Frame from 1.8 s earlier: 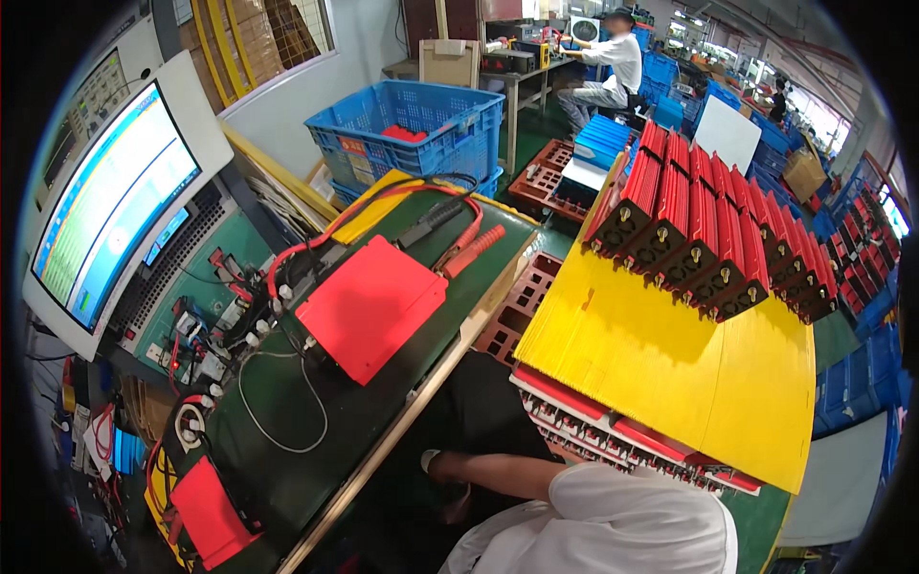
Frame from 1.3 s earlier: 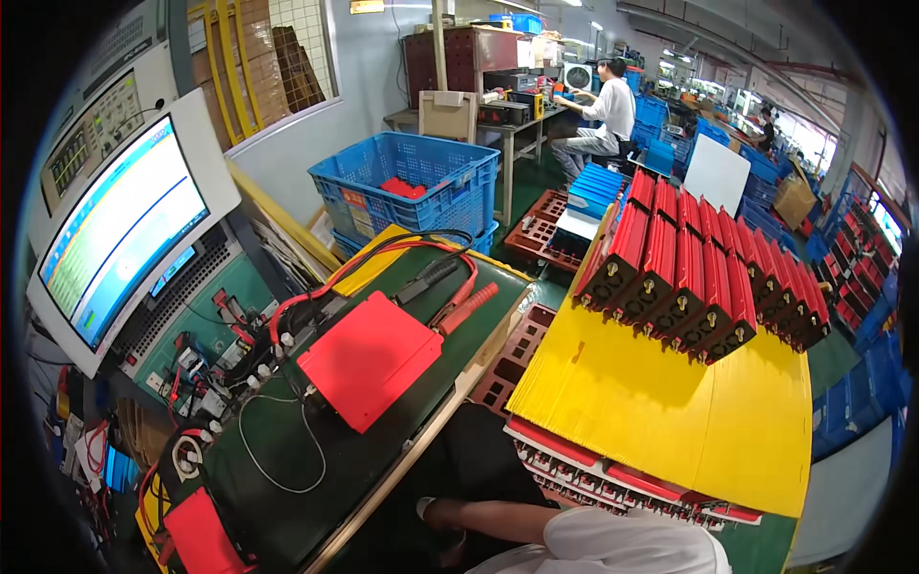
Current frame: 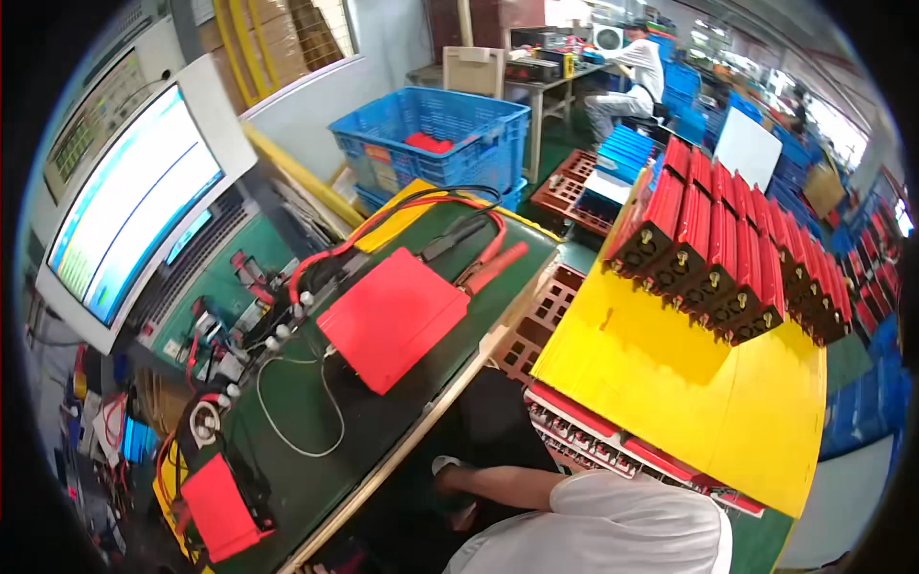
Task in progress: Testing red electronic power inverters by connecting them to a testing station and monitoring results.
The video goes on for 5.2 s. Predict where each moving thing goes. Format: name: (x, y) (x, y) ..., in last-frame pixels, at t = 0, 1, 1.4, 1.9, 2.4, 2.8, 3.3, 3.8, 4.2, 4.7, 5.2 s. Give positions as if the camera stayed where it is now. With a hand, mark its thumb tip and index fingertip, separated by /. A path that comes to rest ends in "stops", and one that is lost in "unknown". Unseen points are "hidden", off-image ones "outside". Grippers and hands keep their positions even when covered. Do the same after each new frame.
white USB cable: (292, 446) (292, 446) (292, 446) (292, 446) (292, 446) (292, 446) (292, 446) (282, 452) (298, 491) (253, 412) (258, 421)
left hand: (312, 569)/(293, 570) (319, 562)/(287, 567) (325, 562)/(292, 566) (323, 554)/(286, 562) (329, 556)/(303, 556) (320, 492)/(323, 484) (302, 371)/(304, 361) (320, 353)/(321, 344) (265, 422)/(263, 407) (215, 509)/(206, 498) (239, 525)/(234, 519)
right hand: (441, 497)/(439, 495) (440, 504)/(441, 501) (450, 496)/(447, 492) (447, 501)/(443, 492) (423, 484)/(421, 475) (380, 394)/(374, 377) (462, 255)/(439, 227) (363, 283)/(351, 264) (290, 446)/(273, 427) (262, 493)/(262, 487) (264, 497)/(249, 480)

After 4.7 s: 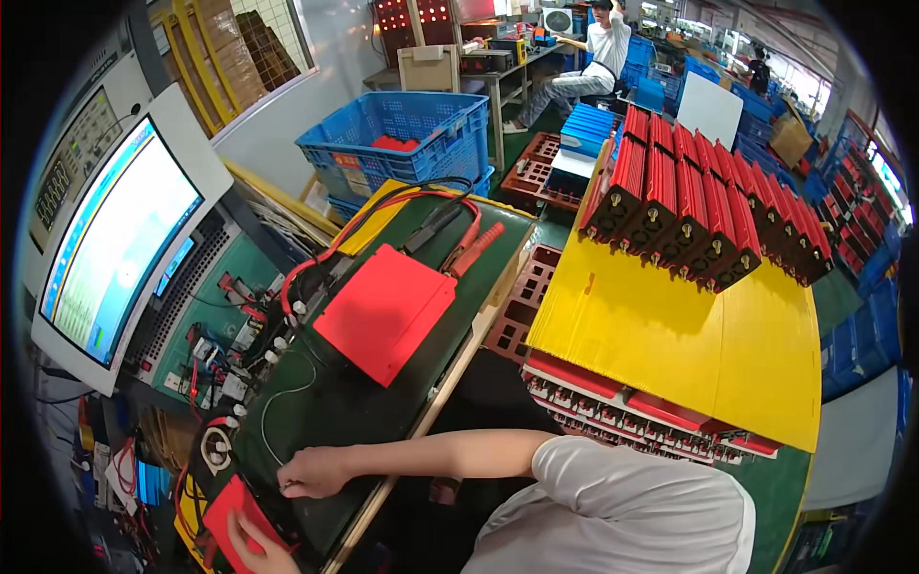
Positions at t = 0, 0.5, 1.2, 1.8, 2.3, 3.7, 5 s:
white USB cable: (266, 416) (272, 426) (329, 480) (262, 453) (268, 457) (289, 482) (289, 482)
black power plug: (341, 368) (341, 368) (341, 368) (341, 368) (341, 368) (343, 375) (311, 404)
left hand: (240, 522)/(229, 512) (266, 535)/(260, 531) (274, 556)/(265, 539) (274, 558)/(275, 535) (275, 555)/(275, 534) (356, 375)/(335, 363) (311, 399)/(292, 387)
right hand: (286, 498)/(284, 493) (288, 503)/(270, 487) (268, 470)/(266, 464) (300, 514)/(292, 510) (294, 517)/(285, 513) (450, 229)/(424, 210) (489, 253)/(462, 242)

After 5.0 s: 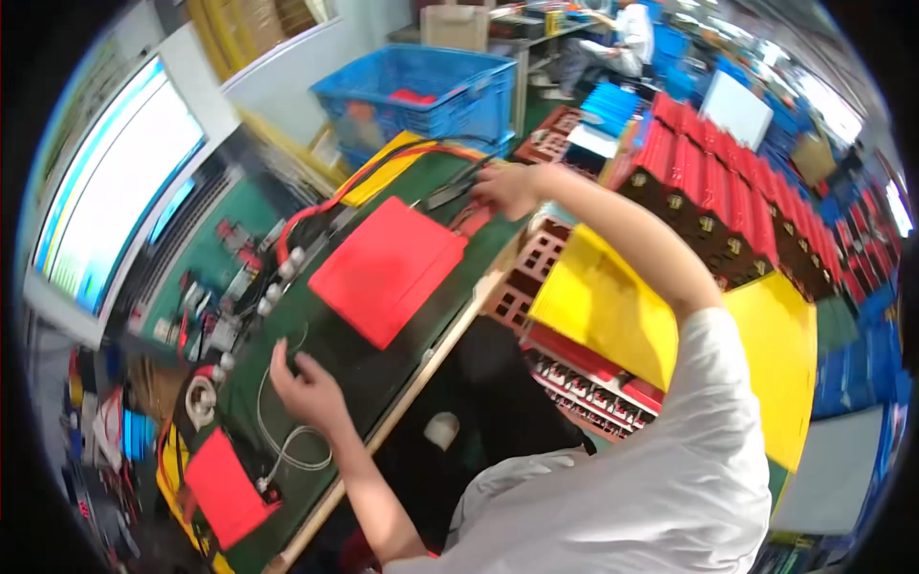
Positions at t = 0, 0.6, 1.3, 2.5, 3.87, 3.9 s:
red power inverter: (386, 270) (386, 270) (386, 270) (407, 288) (776, 355) (776, 354)
red alligator clamp: (472, 218) (474, 220) (468, 198) (505, 226) stops
left hand: (299, 353)/(280, 340) (387, 329)/(378, 305) (360, 306)/(356, 297) (307, 288)/(326, 265) (382, 265)/(378, 252) (385, 264)/(382, 252)
right hand: (499, 216)/(473, 201) (488, 223)/(469, 208) (482, 213)/(459, 176) (445, 302)/(473, 243) (780, 375)/(790, 395) (779, 372)/(790, 393)

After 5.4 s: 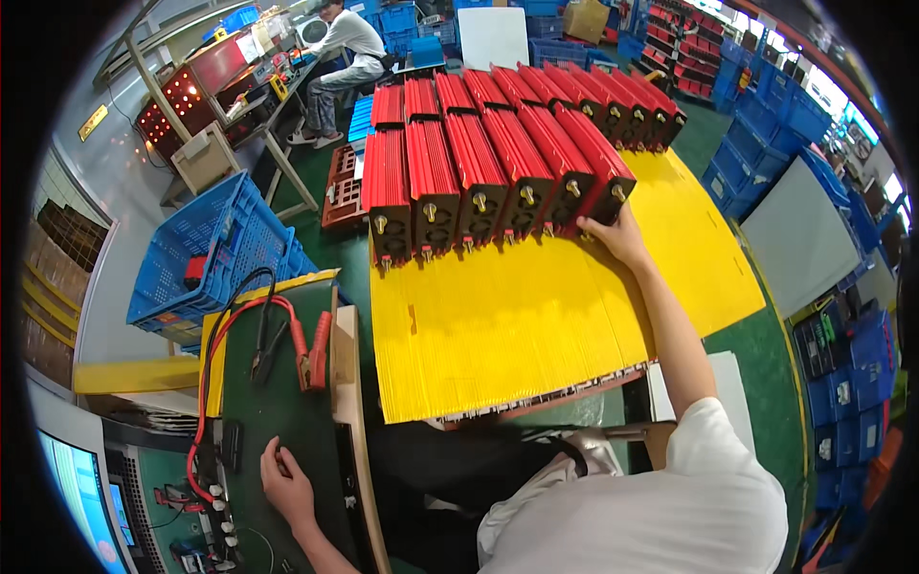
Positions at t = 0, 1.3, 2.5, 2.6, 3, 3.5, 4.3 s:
red power inverter: (595, 162) (596, 142) hidden hidden hidden hidden hidden
red power inverter: hidden hidden outside outside outside outside (293, 526)
left hand: (277, 452)/(271, 441) (282, 445)/(276, 434) outside outside outside outside (344, 542)/(352, 538)
right hand: (575, 219)/(594, 190) (593, 194)/(622, 175) (275, 456)/(279, 457) (273, 453)/(278, 453) (279, 461)/(283, 462) (340, 561)/(340, 560) (363, 531)/(324, 520)

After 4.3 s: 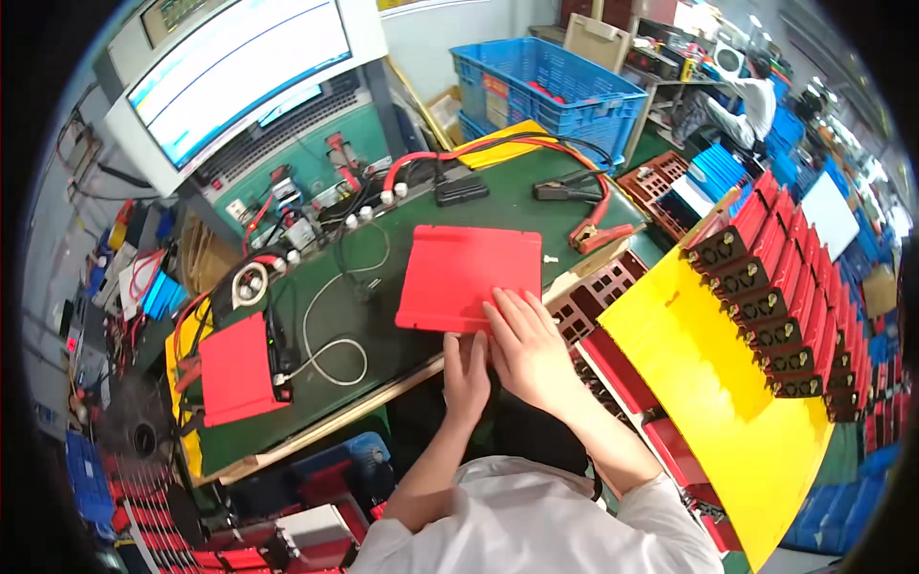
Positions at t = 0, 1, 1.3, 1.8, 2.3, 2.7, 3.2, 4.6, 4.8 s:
red power inverter: (470, 278) (469, 250) stops
black power plug: (363, 290) (363, 290) (363, 289) (372, 288) (375, 295) (370, 291) (387, 291) (400, 258) hidden
small black box: (461, 191) (452, 184) (457, 168) (480, 161) (489, 171) (505, 166) stops
left hand: (457, 334)/(462, 340) (373, 298)/(346, 270) (361, 301)/(345, 277) (377, 296)/(369, 277) (384, 299)/(366, 278) (374, 303)/(360, 294) (394, 301)/(386, 285) (408, 249)/(389, 220) (385, 242)/(362, 217)
right hand: (487, 346)/(486, 306) (453, 201)/(453, 185) (461, 181)/(466, 165) (474, 178)/(483, 147) (484, 169)/(495, 160) (494, 170)/(519, 164) (456, 158)/(465, 144) (443, 296)/(436, 277) (443, 301)/(444, 273)

